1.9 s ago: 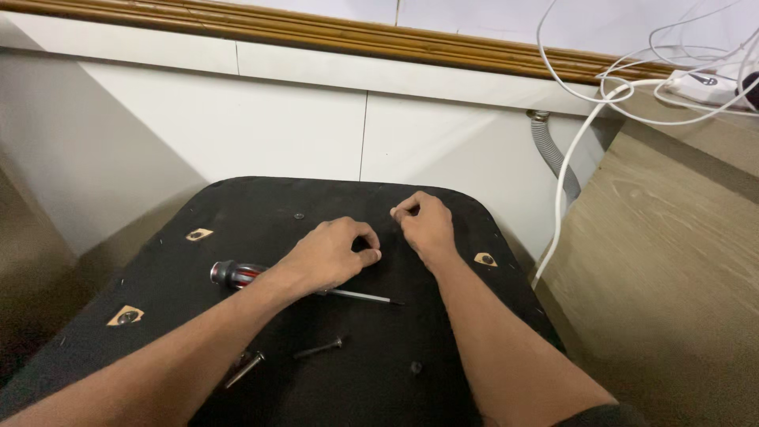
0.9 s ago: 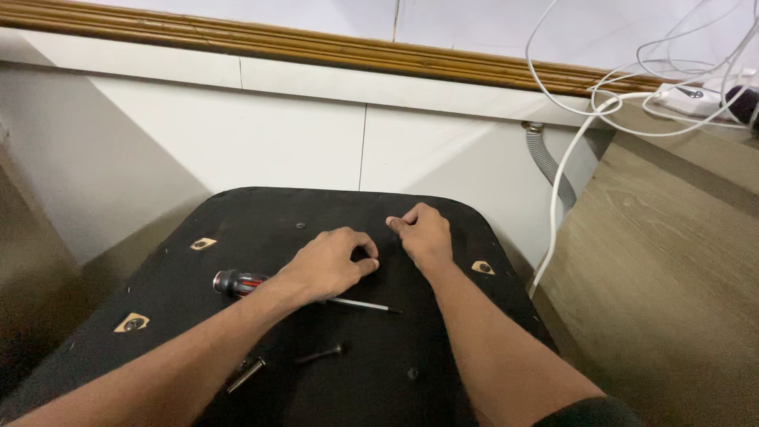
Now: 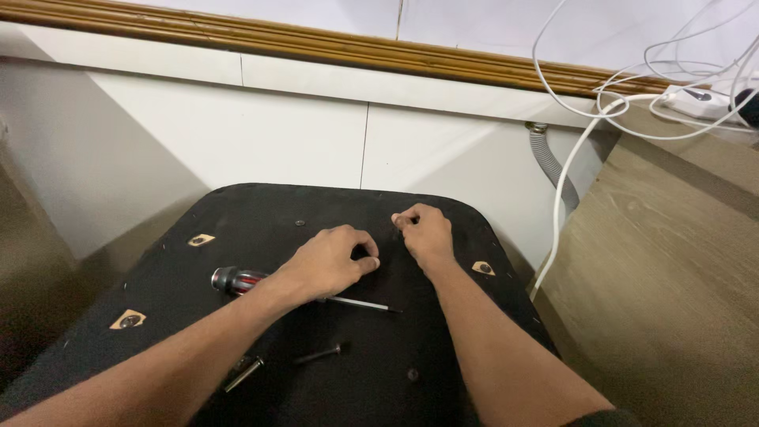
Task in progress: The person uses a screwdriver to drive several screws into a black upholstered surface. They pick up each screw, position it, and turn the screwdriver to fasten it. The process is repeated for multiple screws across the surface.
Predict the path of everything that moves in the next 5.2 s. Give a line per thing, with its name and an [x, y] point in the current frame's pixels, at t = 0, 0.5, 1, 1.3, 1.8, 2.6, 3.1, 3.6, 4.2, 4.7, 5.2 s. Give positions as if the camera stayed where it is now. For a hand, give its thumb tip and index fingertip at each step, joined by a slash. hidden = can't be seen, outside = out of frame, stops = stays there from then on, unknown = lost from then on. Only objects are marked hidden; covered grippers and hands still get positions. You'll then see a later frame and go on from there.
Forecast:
red and black screwdriver: [295, 293] [295, 293] [295, 293] [285, 293] [272, 269] [348, 211] [426, 157] [419, 160] [405, 162] stops
left hand: [375, 264]/[370, 261] [373, 263]/[368, 262] [366, 245]/[364, 245] [369, 264]/[362, 263] [349, 243]/[346, 230] [286, 196]/[290, 192] [388, 216]/[389, 209] [393, 216]/[391, 216] [385, 221]/[393, 212] stops
right hand: [398, 219]/[401, 224] [391, 216]/[398, 219] [392, 223]/[398, 225] [391, 221]/[399, 224] [349, 243]/[346, 272] [348, 234]/[344, 236] [409, 179]/[404, 178] [404, 183]/[401, 180] [396, 181]/[392, 182] stops

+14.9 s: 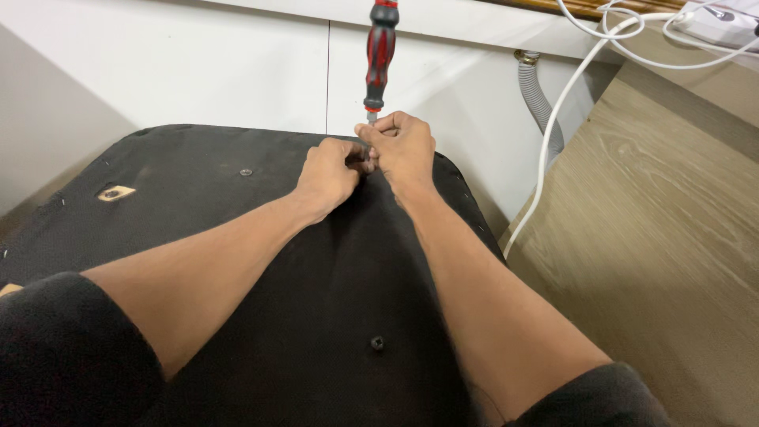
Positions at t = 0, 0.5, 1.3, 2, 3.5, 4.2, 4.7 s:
right hand: [360, 128]/[370, 135] [359, 128]/[367, 136] [348, 129]/[362, 135] [353, 127]/[362, 135] [363, 97]/[366, 96] [351, 99]/[361, 99] [357, 94]/[358, 98]

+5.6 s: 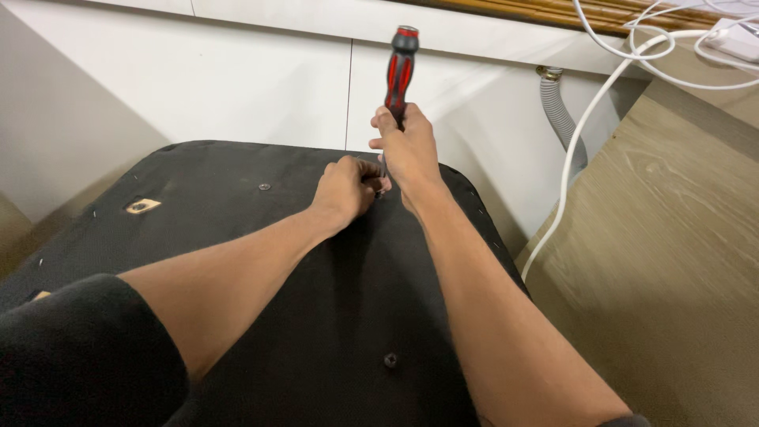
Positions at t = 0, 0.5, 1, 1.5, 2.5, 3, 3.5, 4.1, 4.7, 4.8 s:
red and black screwdriver: [391, 123] [388, 124] [392, 127] [388, 125] [393, 124] [390, 123] [387, 124] [389, 124] [442, 121] [432, 144]
right hand: [378, 111]/[382, 112] [369, 111]/[378, 116] [373, 114]/[386, 118] [375, 112]/[380, 117] [380, 115]/[382, 127] [389, 118]/[383, 120] [383, 115]/[373, 118] [380, 116]/[375, 122] [438, 117]/[422, 117] [433, 134]/[416, 142]

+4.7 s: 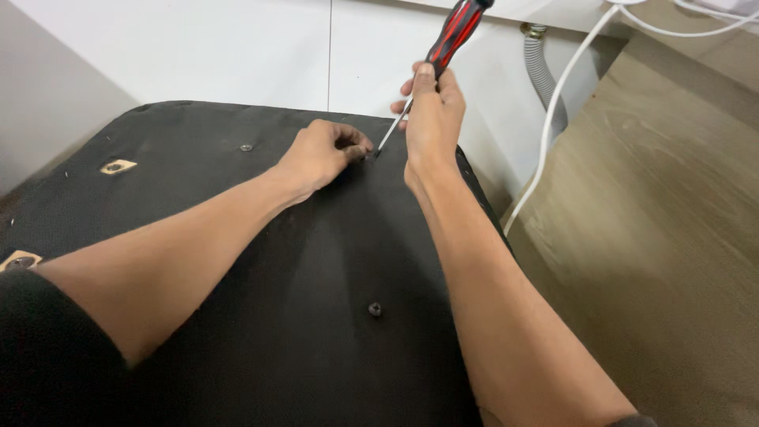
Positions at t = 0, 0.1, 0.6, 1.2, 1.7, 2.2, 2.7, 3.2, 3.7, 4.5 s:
red and black screwdriver: [427, 78] [417, 102] [399, 185] [395, 199] [391, 200] [395, 197] [394, 189] [410, 207] [434, 208] [411, 224]
black screw: [364, 157] [362, 161] [317, 203] [245, 270] hidden hidden hidden hidden hidden hidden
silver screw: hidden [196, 339] [196, 339] [196, 339] [196, 339] [221, 309] hidden hidden hidden hidden
left hand: [361, 149]/[366, 150] [358, 156]/[365, 158] [309, 187]/[323, 187] [247, 287]/[238, 271] [219, 250]/[235, 241] [254, 300]/[228, 284] [214, 260]/[221, 259] [320, 209]/[338, 212] [368, 257]/[367, 258] [398, 294]/[389, 294]
right hand: [422, 73]/[407, 74] [418, 92]/[401, 101] [406, 161]/[391, 176] [404, 176]/[384, 195] [400, 176]/[382, 193] [407, 172]/[387, 187] [405, 166]/[389, 181] [424, 178]/[400, 196] [427, 203]/[415, 186] [389, 223]/[401, 200]

